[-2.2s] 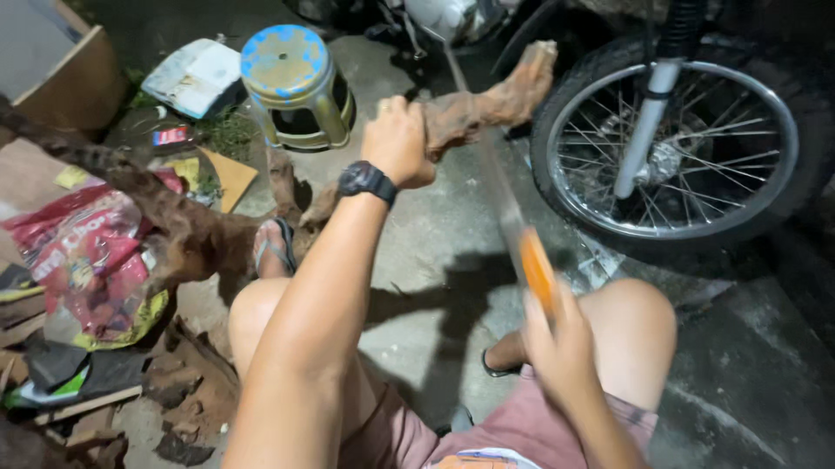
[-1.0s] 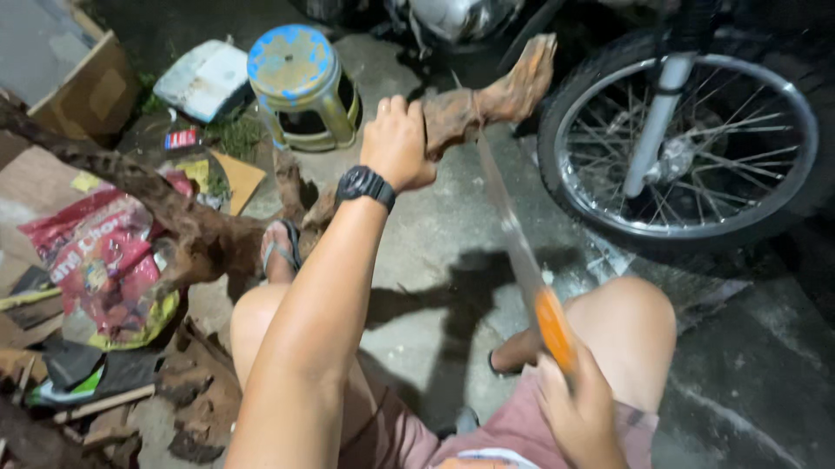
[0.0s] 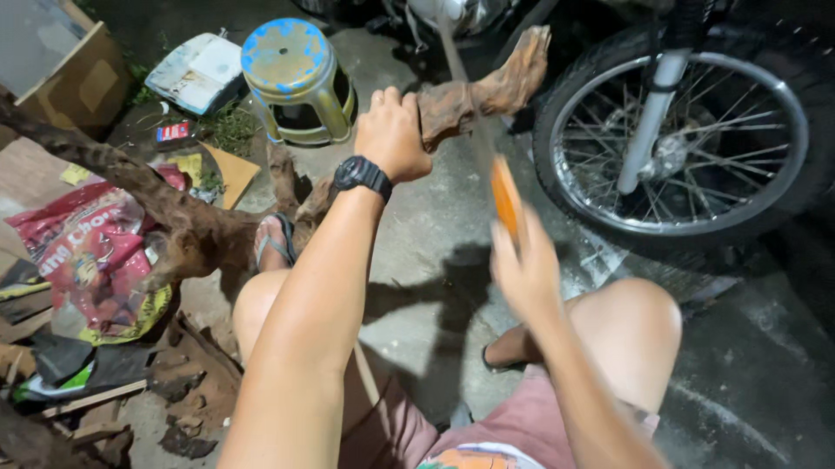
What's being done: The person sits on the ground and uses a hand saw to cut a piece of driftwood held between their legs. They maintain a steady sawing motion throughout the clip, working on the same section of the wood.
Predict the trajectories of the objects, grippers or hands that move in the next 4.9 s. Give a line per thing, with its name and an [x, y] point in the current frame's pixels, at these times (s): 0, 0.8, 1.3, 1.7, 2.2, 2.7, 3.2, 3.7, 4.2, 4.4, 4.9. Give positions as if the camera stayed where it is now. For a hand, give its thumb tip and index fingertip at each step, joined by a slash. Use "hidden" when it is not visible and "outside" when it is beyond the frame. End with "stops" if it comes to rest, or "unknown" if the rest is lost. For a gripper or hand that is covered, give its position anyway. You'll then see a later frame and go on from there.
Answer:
hand saw with orange handle: [487, 141] [530, 269] [503, 190] [475, 96] [501, 200] [524, 256] [473, 95] [472, 86] [481, 87] [484, 94] [519, 233]
left hand: [419, 160]/[412, 115] [422, 160]/[417, 121] [417, 159]/[414, 116] [419, 156]/[415, 114] [421, 159]/[412, 122] [425, 154]/[411, 117] [438, 163]/[414, 118] outside [429, 129]/[399, 112] [438, 160]/[402, 128] [430, 172]/[399, 129]
right hand: [497, 233]/[503, 219] [558, 384]/[565, 351] [531, 281]/[526, 254] [490, 182]/[488, 172] [523, 288]/[526, 268] [547, 364]/[551, 334] [477, 188]/[484, 167] [484, 180]/[493, 163] [495, 175]/[492, 157] [504, 181]/[495, 166] [564, 335]/[545, 334]

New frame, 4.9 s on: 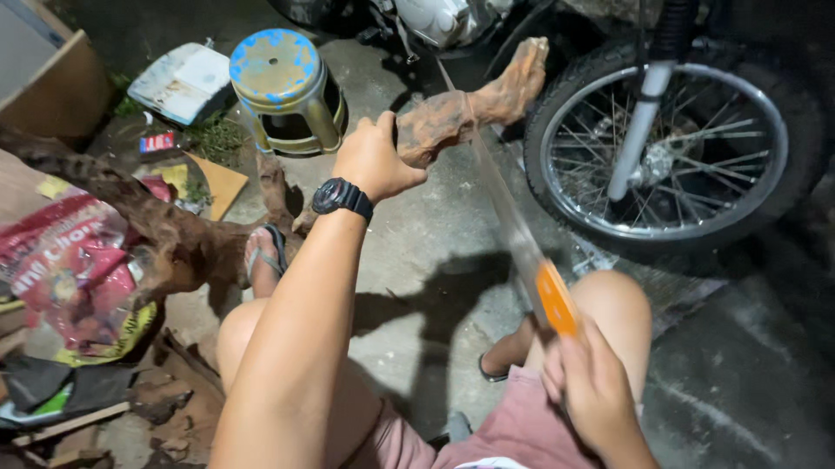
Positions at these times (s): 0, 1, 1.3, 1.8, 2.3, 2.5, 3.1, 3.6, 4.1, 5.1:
hand saw with orange handle: [519, 241] [475, 108] [509, 247] [517, 239] [487, 160] [528, 258] [533, 268] [502, 222] [476, 126] [498, 177]
left hand: [426, 182]/[394, 138] [412, 179]/[394, 135] [405, 183]/[394, 143] [412, 181]/[388, 125] [412, 175]/[390, 126] [407, 177]/[393, 136] [408, 175]/[395, 135] [417, 178]/[392, 125] stops
right hand: [569, 343]/[549, 343] [498, 185]/[482, 187] [544, 348]/[532, 316] [546, 340]/[539, 307] [518, 247]/[510, 230] [575, 360]/[553, 325] [577, 366]/[560, 337] [537, 318]/[528, 300] [500, 214]/[495, 197] [536, 253]/[530, 274]

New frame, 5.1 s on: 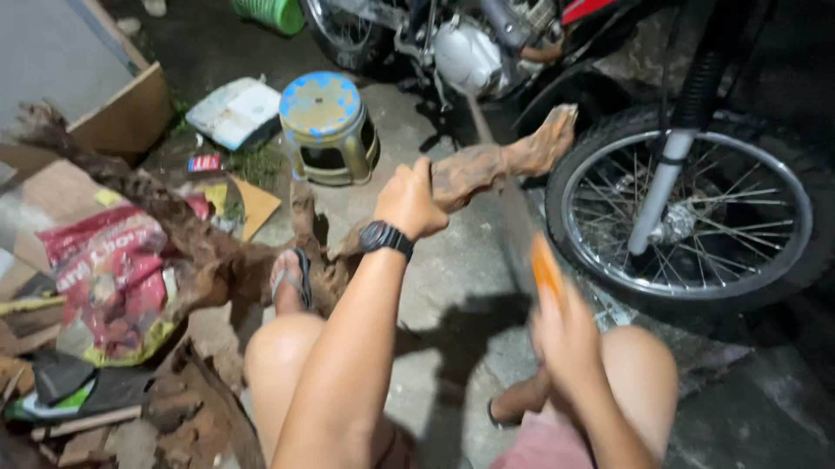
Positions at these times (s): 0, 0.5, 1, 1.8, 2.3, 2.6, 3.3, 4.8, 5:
hand saw with orange handle: [519, 221] [549, 294] [537, 281] [512, 257] [537, 320] [495, 146] [495, 145] [496, 163] [496, 162]
left hand: [446, 214]/[427, 178] [429, 209]/[423, 173] [434, 210]/[422, 166] [432, 214]/[424, 168] [440, 215]/[422, 168] [437, 212]/[422, 166] [446, 210]/[422, 170] [459, 222]/[450, 188] [460, 223]/[450, 187]
right hand: [551, 298]/[545, 318] [591, 388]/[570, 396] [557, 370]/[541, 364] [532, 345]/[530, 342] [560, 422]/[555, 392] [504, 221]/[499, 216] [504, 225]/[502, 213] [511, 254]/[517, 224] [511, 254]/[516, 224]

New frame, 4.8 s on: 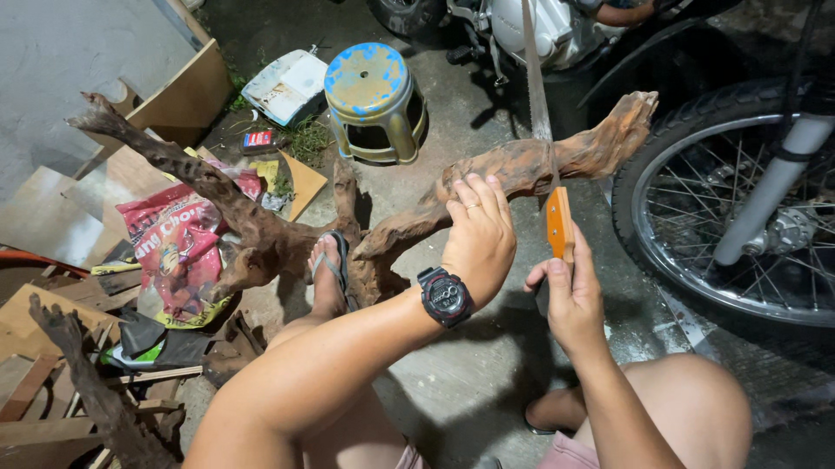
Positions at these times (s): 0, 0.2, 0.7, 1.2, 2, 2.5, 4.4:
hand saw with orange handle: [549, 159] [549, 157] [550, 158] [549, 161] [550, 159] [550, 160] [593, 321]
left hand: [499, 227]/[491, 188] [500, 228]/[491, 187] [500, 229]/[490, 188] [493, 201]/[491, 169] [496, 199]/[495, 170] [495, 200]/[495, 169] [527, 198]/[516, 150]
right hand: [558, 267]/[569, 230] [558, 267]/[568, 231] [558, 267]/[568, 229] [552, 267]/[560, 237] [552, 267]/[560, 238] [555, 266]/[561, 237] [636, 453]/[613, 441]

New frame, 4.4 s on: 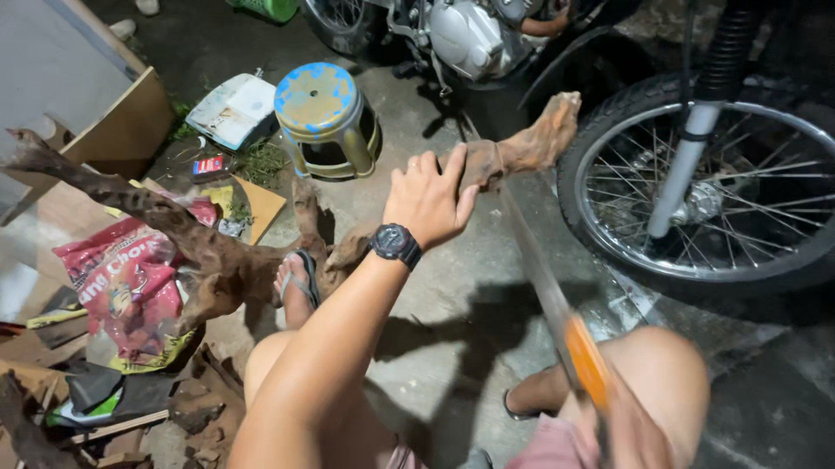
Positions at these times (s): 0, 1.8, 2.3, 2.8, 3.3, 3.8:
hand saw with orange handle: [551, 297] [534, 276] [498, 158] [487, 114] [512, 199] [540, 269]
left hand: [478, 193]/[463, 150] [471, 181]/[454, 139] [470, 186]/[453, 145] [469, 180]/[451, 138] stops
right hand: [600, 407]/[582, 403] [540, 386]/[562, 326] [539, 247]/[522, 219] [521, 195]/[505, 172] [560, 289]/[540, 260] [591, 363]/[567, 328]

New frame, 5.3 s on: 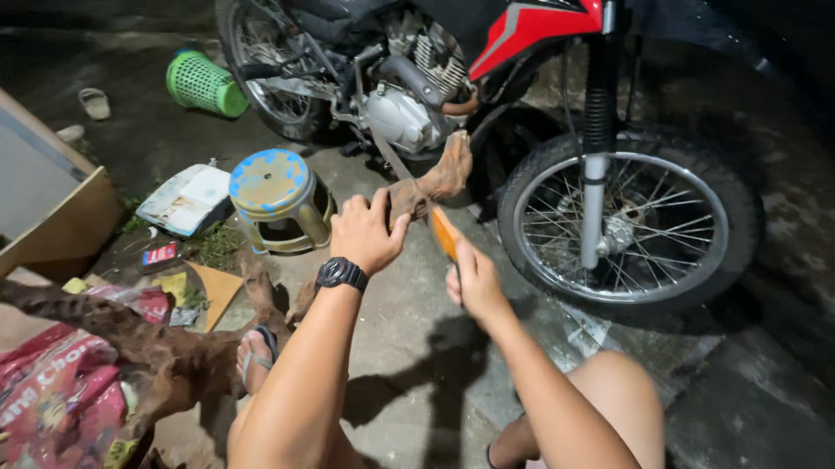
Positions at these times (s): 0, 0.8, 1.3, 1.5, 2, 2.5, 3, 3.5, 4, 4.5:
hand saw with orange handle: [421, 195] [430, 212] [422, 198] [459, 264] [441, 238] [435, 230] [439, 230] [503, 339] [445, 238] [432, 212]
left hand: [410, 227]/[387, 201] [412, 231]/[388, 206] [411, 229]/[386, 203] [412, 229]/[381, 202] [418, 228]/[378, 220] [423, 244]/[385, 227] stops
right hand: [468, 257]/[451, 242] [483, 273]/[463, 263] [467, 251]/[446, 252] [515, 325]/[492, 340] [488, 300]/[479, 348] [478, 295]/[458, 290] [464, 302]/[465, 270] [555, 441]/[541, 379] [475, 318]/[470, 284] [458, 289]/[460, 261]

